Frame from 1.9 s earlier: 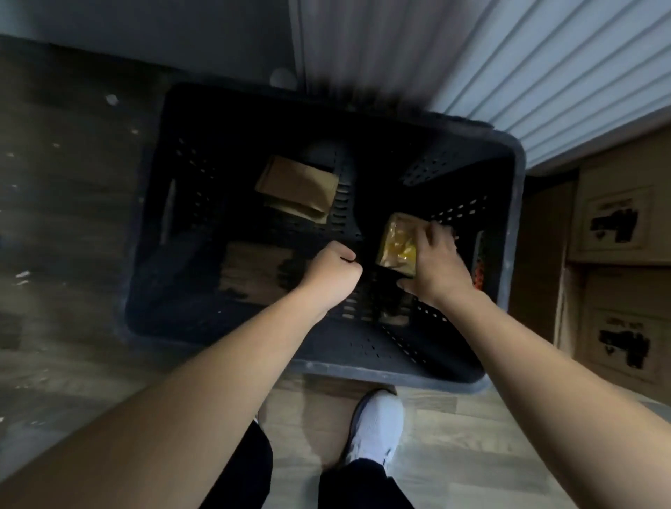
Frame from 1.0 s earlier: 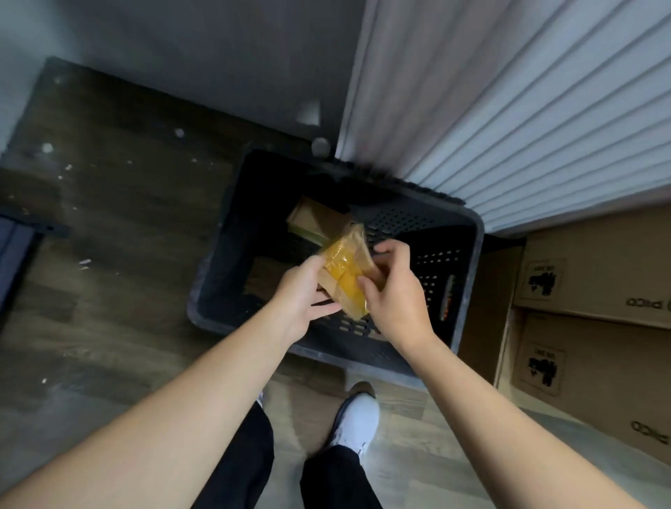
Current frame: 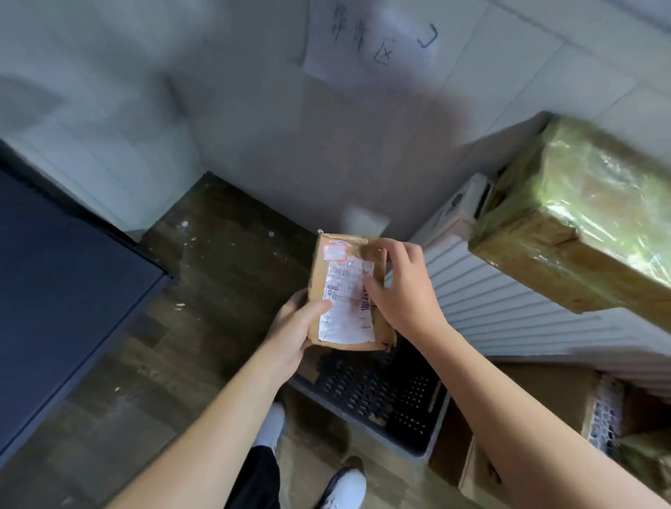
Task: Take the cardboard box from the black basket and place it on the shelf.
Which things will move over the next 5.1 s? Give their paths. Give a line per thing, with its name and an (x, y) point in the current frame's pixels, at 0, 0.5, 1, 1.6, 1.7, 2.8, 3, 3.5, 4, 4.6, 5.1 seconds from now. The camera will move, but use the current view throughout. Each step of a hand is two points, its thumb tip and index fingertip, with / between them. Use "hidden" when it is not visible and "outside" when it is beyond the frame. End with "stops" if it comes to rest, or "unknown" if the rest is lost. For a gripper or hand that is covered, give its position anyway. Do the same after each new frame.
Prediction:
small crumpled cardboard box with orange-yellow tape: (350, 292) (220, 133) hidden hidden hidden hidden hidden hidden outside outside outside
left hand: (329, 305)/(333, 290) (213, 190)/(227, 157) unknown
right hand: (365, 277)/(369, 244) (203, 68)/outside unknown

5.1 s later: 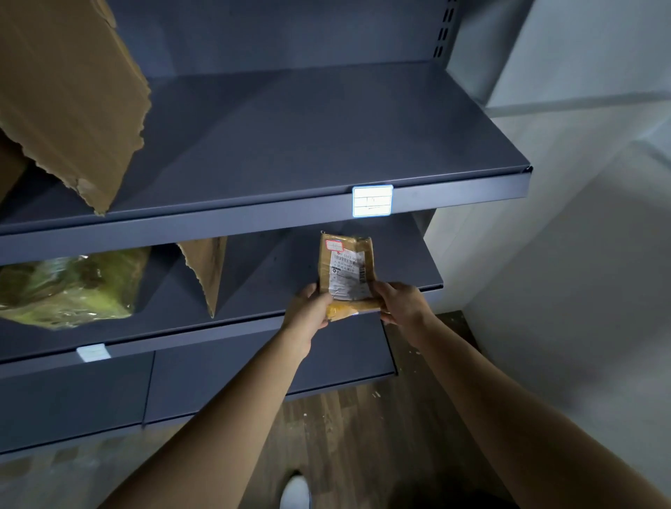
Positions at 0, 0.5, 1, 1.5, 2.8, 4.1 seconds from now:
small crumpled cardboard box with orange-yellow tape: (348, 275) (337, 248) stops
left hand: (330, 296)/(335, 290) (322, 276)/(326, 255) (433, 355)/(441, 342) outside outside outside
right hand: (370, 277)/(367, 291) (371, 274)/(366, 265) (483, 364)/(480, 347) outside outside outside

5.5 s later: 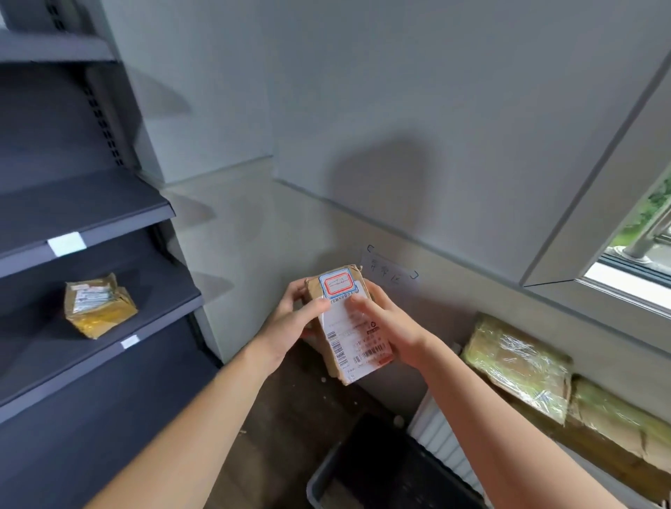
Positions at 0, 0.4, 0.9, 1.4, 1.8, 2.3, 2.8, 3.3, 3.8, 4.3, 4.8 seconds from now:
small oblong cardboard box with white label: (348, 323) (296, 344) (174, 230) (111, 181) (128, 214) (116, 230) (56, 201) outside hidden hidden hidden
left hand: (333, 303)/(326, 284) (304, 315)/(284, 248) (166, 227)/(129, 187) (124, 191)/(136, 191) (136, 224)/(125, 209) (114, 237)/(100, 226) (42, 211)/(48, 203) outside unknown
right hand: (346, 295)/(349, 280) (287, 289)/(291, 277) (208, 191)/(225, 212) (155, 173)/(172, 199) (159, 200)/(169, 227) (148, 218)/(150, 244) (84, 189)/(84, 202) outside outside unknown

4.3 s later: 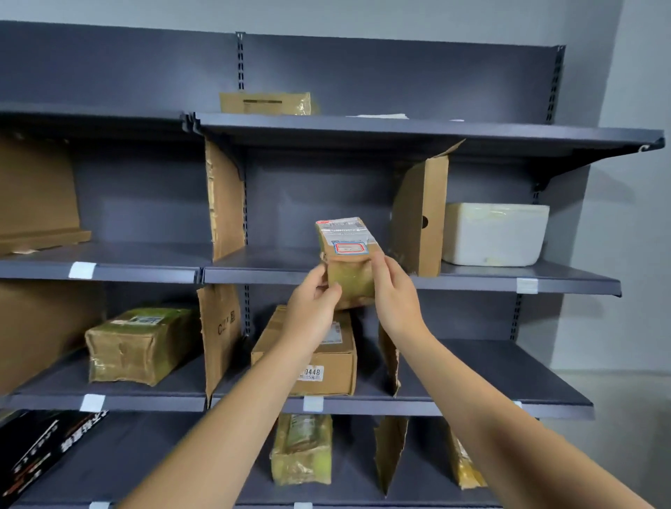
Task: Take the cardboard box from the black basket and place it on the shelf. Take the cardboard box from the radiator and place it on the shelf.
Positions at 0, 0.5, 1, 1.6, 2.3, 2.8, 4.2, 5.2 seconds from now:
small oblong cardboard box with white label: (349, 259) (328, 244) (318, 241) stops
left hand: (336, 287)/(345, 262) (312, 251)/(324, 241) (300, 247)/(300, 235) (474, 351)/(488, 332) unknown
right hand: (377, 251)/(361, 256) (344, 234)/(338, 237) (339, 234)/(335, 245) (533, 344)/(517, 346) unknown

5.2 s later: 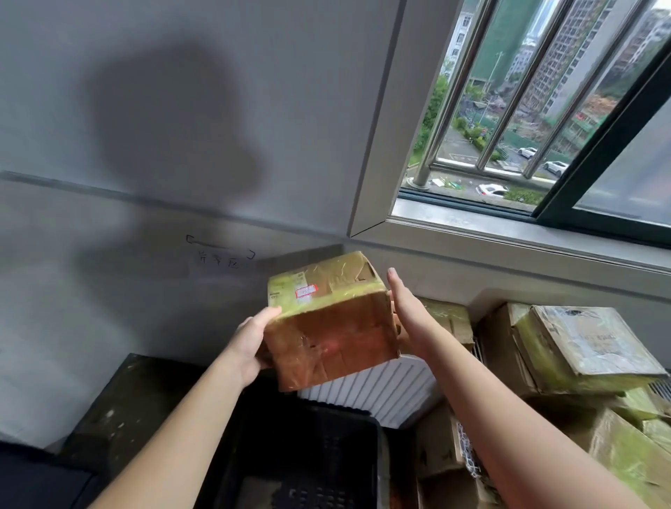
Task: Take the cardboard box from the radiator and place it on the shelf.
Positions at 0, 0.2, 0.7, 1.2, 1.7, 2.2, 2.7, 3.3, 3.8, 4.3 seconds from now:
larger cardboard box wrapped in yellow-green tape: (331, 319) (326, 304) (321, 291) (277, 271) (129, 356) hidden hidden hidden hidden hidden
left hand: (282, 304)/(290, 318) (286, 333)/(277, 316) (274, 299)/(267, 308) (225, 286)/(217, 308) (54, 416)/(41, 438) unknown
right hand: (388, 263)/(371, 292) (365, 280)/(374, 286) (355, 279)/(370, 279) (277, 252)/(314, 182) (112, 344)/(150, 195) unknown

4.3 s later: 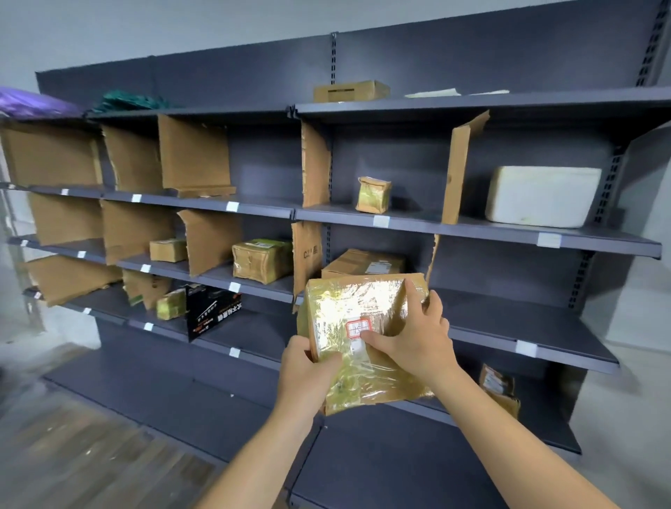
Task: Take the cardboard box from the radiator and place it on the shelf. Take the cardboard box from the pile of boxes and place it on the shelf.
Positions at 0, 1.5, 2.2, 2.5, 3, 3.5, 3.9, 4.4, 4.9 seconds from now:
larger cardboard box wrapped in yellow-green tape: (367, 341) (227, 415) (238, 391) (242, 379) (248, 354) (259, 343) (264, 336) stops
left hand: (338, 353)/(324, 352) (152, 401)/(146, 401) (192, 367)/(190, 360) (197, 367)/(204, 346) (205, 337)/(216, 322) (224, 325)/(223, 319) (228, 317)/(226, 318) (240, 329)/(247, 326) (297, 390)/(312, 385)
right hand: (361, 331)/(409, 279) (179, 387)/(233, 353) (214, 360)/(252, 341) (228, 353)/(264, 336) (242, 335)/(251, 336) (249, 329)/(256, 334) (258, 324)/(253, 326) (256, 332)/(263, 327) (308, 403)/(321, 398)

